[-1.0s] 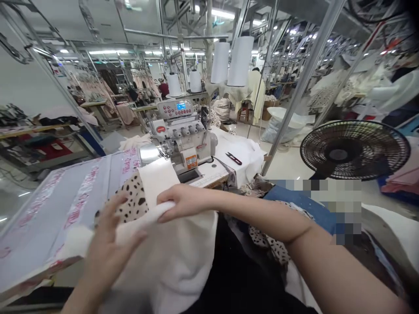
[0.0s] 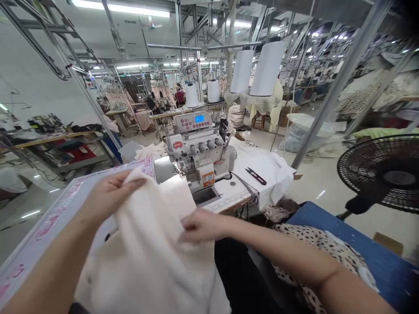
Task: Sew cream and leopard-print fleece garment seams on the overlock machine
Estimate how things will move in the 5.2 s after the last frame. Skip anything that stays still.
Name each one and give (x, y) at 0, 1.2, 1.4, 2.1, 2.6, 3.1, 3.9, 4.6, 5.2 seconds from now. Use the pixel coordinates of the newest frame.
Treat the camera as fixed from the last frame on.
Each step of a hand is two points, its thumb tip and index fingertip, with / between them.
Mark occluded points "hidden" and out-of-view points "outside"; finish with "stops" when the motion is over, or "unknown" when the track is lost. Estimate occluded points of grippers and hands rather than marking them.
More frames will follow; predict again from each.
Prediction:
cream and leopard-print fleece garment: (152, 251) (168, 235) (170, 236) (171, 233) (175, 231) (173, 234) (176, 228) (176, 222) (168, 222)
left hand: (144, 176)/(141, 177) (174, 174)/(172, 176) (179, 175)/(176, 180) (179, 180)/(177, 183) (180, 180)/(178, 182) (178, 176)/(176, 176) (176, 174)/(176, 175) (173, 177)/(170, 182) (168, 167)/(163, 166)
right hand: (176, 243)/(189, 234) (193, 244)/(198, 245) (198, 230)/(199, 227) (189, 243)/(202, 241) (188, 178)/(190, 178) (190, 175)/(189, 177) (191, 174)/(190, 175) (199, 228)/(215, 232) (190, 212)/(205, 216)

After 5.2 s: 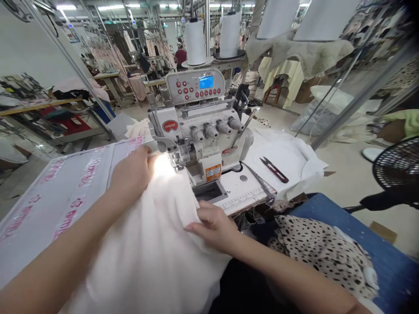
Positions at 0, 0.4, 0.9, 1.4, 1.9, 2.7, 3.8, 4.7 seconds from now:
cream and leopard-print fleece garment: (154, 244) (152, 245) (145, 245) (155, 241) (150, 251) (142, 271) (131, 270) (141, 304)
left hand: (157, 158)/(151, 154) (152, 172)/(142, 178) (152, 166)/(142, 173) (142, 185)/(136, 169) (72, 247)/(65, 223) (69, 287)/(37, 234) outside outside
right hand: (187, 227)/(207, 231) (196, 268)/(226, 258) (197, 266)/(225, 261) (199, 255)/(203, 262) unknown

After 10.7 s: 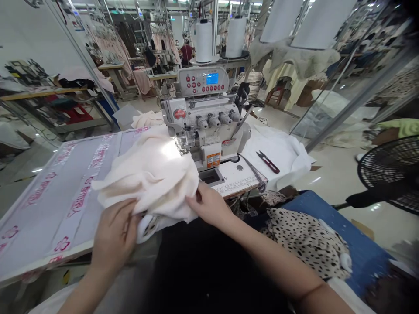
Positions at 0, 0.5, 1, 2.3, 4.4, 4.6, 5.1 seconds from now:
cream and leopard-print fleece garment: (151, 174) (153, 183) (148, 180) (152, 168) (154, 183) (153, 188) (158, 187)
left hand: (137, 213)/(137, 204) (159, 232)/(159, 235) (186, 182)/(189, 169) (187, 170)/(188, 171) unknown
right hand: (191, 198)/(195, 195) (199, 206)/(191, 195) (192, 192)/(186, 193) (189, 180)/(190, 187) (197, 190)/(195, 205) (191, 196)/(200, 206) (198, 195)/(206, 205)

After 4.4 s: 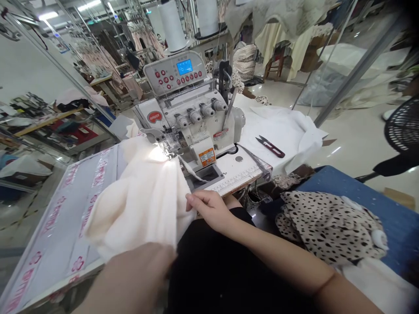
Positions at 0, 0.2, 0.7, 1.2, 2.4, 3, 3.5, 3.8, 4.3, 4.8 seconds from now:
cream and leopard-print fleece garment: (137, 201) (140, 204) (143, 203) (140, 203) (131, 203) (134, 206) (150, 226) (147, 231) (141, 251) (140, 258)
right hand: (187, 198)/(189, 213) (182, 205)/(194, 214) (187, 204)/(199, 212) (180, 179)/(189, 186) (143, 241)/(150, 217) (117, 288)/(123, 265) (214, 308)/(214, 310) outside outside outside

